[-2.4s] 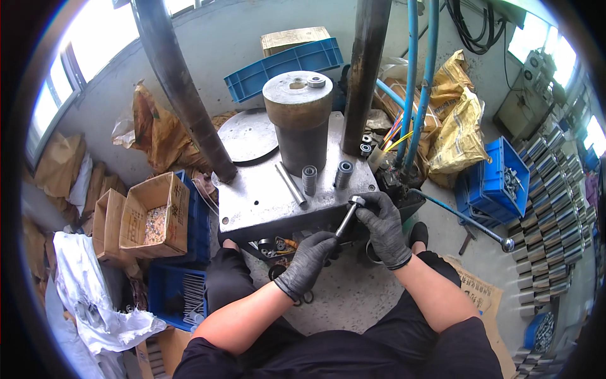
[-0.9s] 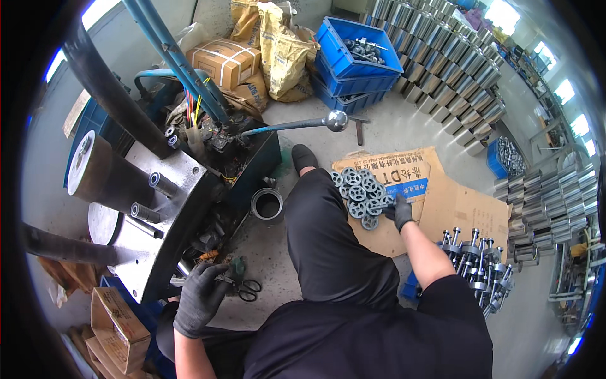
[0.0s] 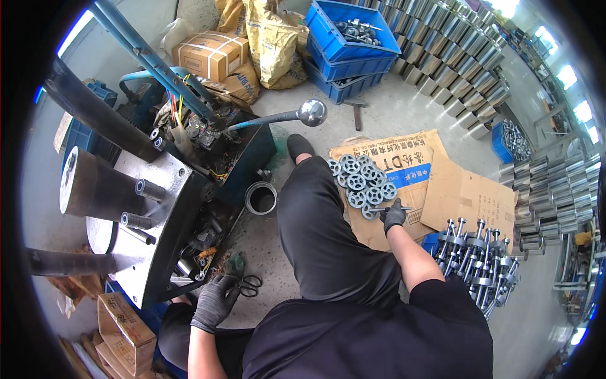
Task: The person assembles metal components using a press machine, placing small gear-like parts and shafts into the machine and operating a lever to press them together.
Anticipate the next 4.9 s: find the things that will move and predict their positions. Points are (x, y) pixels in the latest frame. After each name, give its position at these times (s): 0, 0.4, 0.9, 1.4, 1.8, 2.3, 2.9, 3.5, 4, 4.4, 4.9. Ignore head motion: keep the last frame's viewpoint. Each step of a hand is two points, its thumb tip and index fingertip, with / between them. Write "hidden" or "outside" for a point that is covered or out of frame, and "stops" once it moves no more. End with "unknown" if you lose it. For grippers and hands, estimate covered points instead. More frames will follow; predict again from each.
steel shaft with bearing: (390, 209) (383, 197) (386, 209) (371, 210) (382, 202) (388, 192) (407, 198) (236, 215) (206, 252) (189, 250) (180, 246)
spoked metal gear wheel: hidden (388, 191) (383, 196) (367, 196) (377, 195) (376, 207) (391, 211) (242, 240) (238, 270) (215, 259) (204, 251)
left hand: (237, 289)/(236, 282) (238, 290)/(237, 281) (243, 287)/(241, 278) (235, 299)/(231, 289) (241, 293)/(238, 283) (242, 292)/(238, 282) (248, 288)/(243, 277) (231, 265)/(219, 240) (223, 258)/(225, 249) (199, 250)/(205, 243) (185, 242)/(193, 237)
right hand: (398, 197)/(392, 206) (376, 194)/(378, 197) (373, 209)/(382, 205) (363, 202)/(374, 201) (372, 199)/(378, 196) (374, 197)/(372, 199) (392, 201)/(391, 194) (220, 228)/(217, 209) (217, 245)/(216, 229) (219, 236)/(218, 222) (231, 250)/(226, 231)

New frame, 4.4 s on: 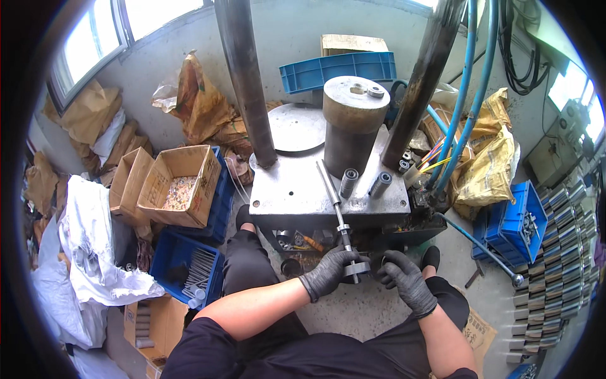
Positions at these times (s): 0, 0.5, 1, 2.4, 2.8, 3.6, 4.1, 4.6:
steel shaft with bearing: (347, 243) (339, 230) (328, 229) (330, 53) (353, 59) (359, 65) (359, 63) (365, 60)
spoked metal gear wheel: (356, 269) (349, 254) (336, 248) (336, 89) (359, 86) (366, 90) (364, 90) (369, 88)
long steel tube sleeve: (328, 182) (323, 176) (313, 160) (324, 7) (346, 12) (360, 22) (362, 21) (371, 21)
blue press lever with ball knob: (478, 244) (478, 244) (478, 244) (478, 244) (478, 244) (474, 242) (468, 248) (460, 262)
left hand: (357, 253)/(362, 253) (348, 234)/(353, 238) (340, 239)/(340, 233) (344, 67)/(336, 63) (364, 72)/(356, 70) (364, 78)/(360, 84) (371, 69)/(365, 66) (375, 60)/(363, 46)
right hand: (386, 266)/(385, 255) (375, 278)/(377, 262) (373, 284)/(377, 269) (366, 291)/(366, 274) (364, 294)/(365, 278) (486, 272)/(492, 251) (473, 284)/(473, 266) (460, 307)/(461, 296)

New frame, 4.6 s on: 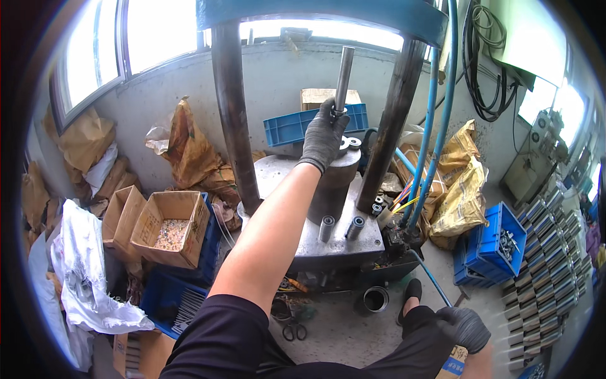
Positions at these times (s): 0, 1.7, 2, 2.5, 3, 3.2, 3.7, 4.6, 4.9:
steel shaft with bearing: (337, 117) (336, 117) (338, 121) (338, 120) (331, 122) (335, 124) (337, 123) (336, 132) (335, 133)
long steel tube sleeve: (344, 77) (343, 76) (343, 80) (345, 78) (341, 81) (342, 85) (341, 91) (339, 101) (338, 101)
blue press lever with ball knob: (437, 287) (438, 286) (440, 285) (457, 236) (436, 283) stops
left hand: (346, 117)/(336, 105) (341, 119)/(331, 104) (343, 121)/(335, 108) (346, 120)/(338, 109) (337, 110)/(335, 108) (341, 110)/(338, 109) (335, 112)/(339, 111) (331, 118)/(339, 120) (330, 118)/(339, 120)
right hand: (440, 325)/(440, 315) (442, 319)/(448, 318) (447, 315)/(449, 313) (494, 196)/(490, 193) (446, 323)/(445, 318) (447, 321)/(446, 316) (447, 319)/(448, 315) (451, 313)/(448, 306) (450, 314)/(448, 308)

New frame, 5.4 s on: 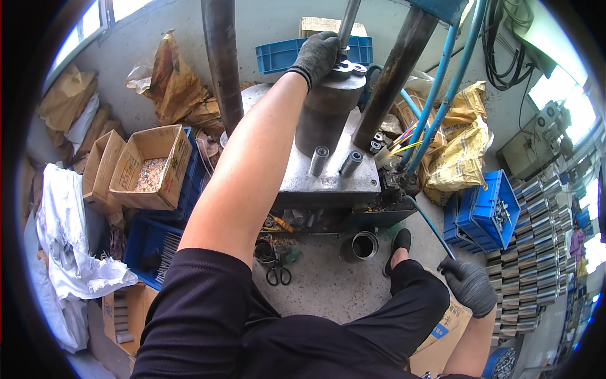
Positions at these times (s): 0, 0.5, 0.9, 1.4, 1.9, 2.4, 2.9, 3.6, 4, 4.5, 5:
blue press lever with ball knob: (437, 233) (437, 231) (437, 229) (459, 185) (456, 180) (459, 179) (450, 208) (459, 231) stops
small ball bearing: (322, 152) (322, 152) (322, 152) (322, 152) (322, 152) (322, 152) (320, 152) (321, 152) (349, 230) (365, 223) (357, 221)
left hand: (337, 43)/(345, 48) (335, 43)/(345, 49) (335, 43)/(344, 49) (333, 43)/(344, 47) (323, 37)/(332, 36) (327, 47)/(322, 45) (324, 157)/(321, 149) (321, 160)/(320, 153) (350, 223)/(351, 208) (341, 119)/(338, 102) (342, 57)/(327, 43)
right hand: (453, 271)/(449, 261) (453, 270)/(449, 260) (455, 264)/(452, 253) (502, 139)/(502, 135) (489, 123)/(495, 129) (490, 124)/(494, 132) (482, 199)/(485, 197) (354, 240)/(352, 230) (348, 237)/(353, 221) (362, 233)/(371, 222) (353, 229)/(359, 217)

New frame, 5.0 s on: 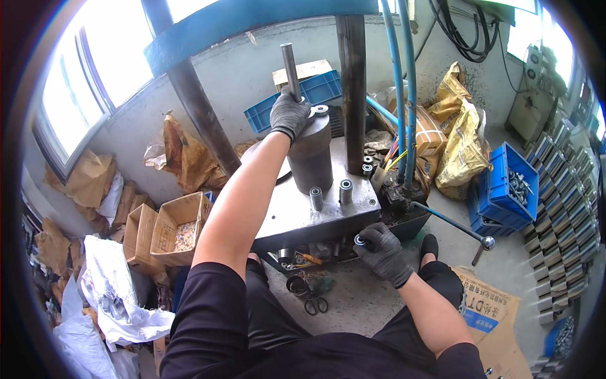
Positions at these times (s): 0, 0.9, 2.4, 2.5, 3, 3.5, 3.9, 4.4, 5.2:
steel shaft with bearing: (298, 105) (300, 104) (301, 101) (300, 100) (302, 100) (301, 99) (306, 96) (313, 91) (313, 90)
spoked metal gear wheel: (307, 115) (308, 113) (298, 93) (298, 91) (299, 90) (297, 89) (302, 83) (317, 75) (317, 70)
long steel tube sleeve: (291, 70) (293, 70) (253, 68) (252, 64) (251, 64) (251, 58) (272, 41) (307, 33) (301, 33)
blue press lever with ball knob: (452, 221) (452, 221) (452, 221) (452, 221) (455, 201) (441, 174) (443, 173) (444, 192) (437, 220)
small ball bearing: (360, 240) (315, 113) stops
left hand: (308, 103)/(293, 95) (308, 105)/(300, 97) (299, 88)/(292, 85) (298, 86)/(293, 82) (294, 83)/(287, 85) (292, 78)/(287, 76) (306, 72)/(302, 74) (317, 68)/(313, 67) (318, 68)/(311, 68)
right hand: (359, 248)/(360, 236) (321, 116)/(319, 108) (358, 182)/(354, 169) (397, 212)/(395, 203) (474, 179)/(476, 177) (437, 109)/(452, 116) (445, 116)/(452, 105) (467, 159)/(469, 150) (456, 250)/(451, 238)

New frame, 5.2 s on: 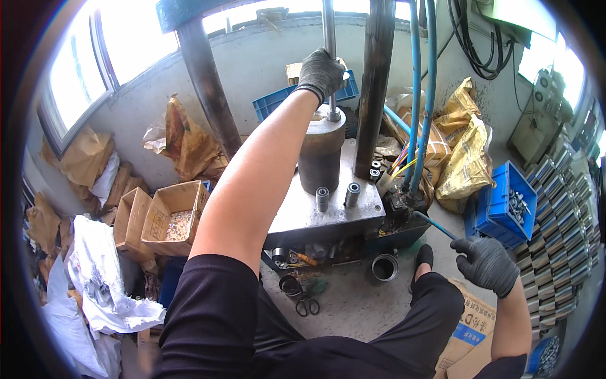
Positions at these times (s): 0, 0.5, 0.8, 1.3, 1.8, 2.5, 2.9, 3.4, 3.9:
long steel tube sleeve: (329, 27) (332, 29) (334, 29) (335, 33) (338, 35) (333, 34) stops
blue press lever with ball knob: (445, 231) (445, 247) (446, 248) (444, 246) (452, 198) (442, 243) stops
right hand: (461, 263)/(456, 250) (457, 287)/(455, 282) (459, 285)/(456, 276) (460, 286)/(456, 278) (485, 147)/(487, 131) (456, 281)/(454, 271) (458, 282)/(456, 273) (459, 283)/(456, 275) (460, 277)/(457, 267)

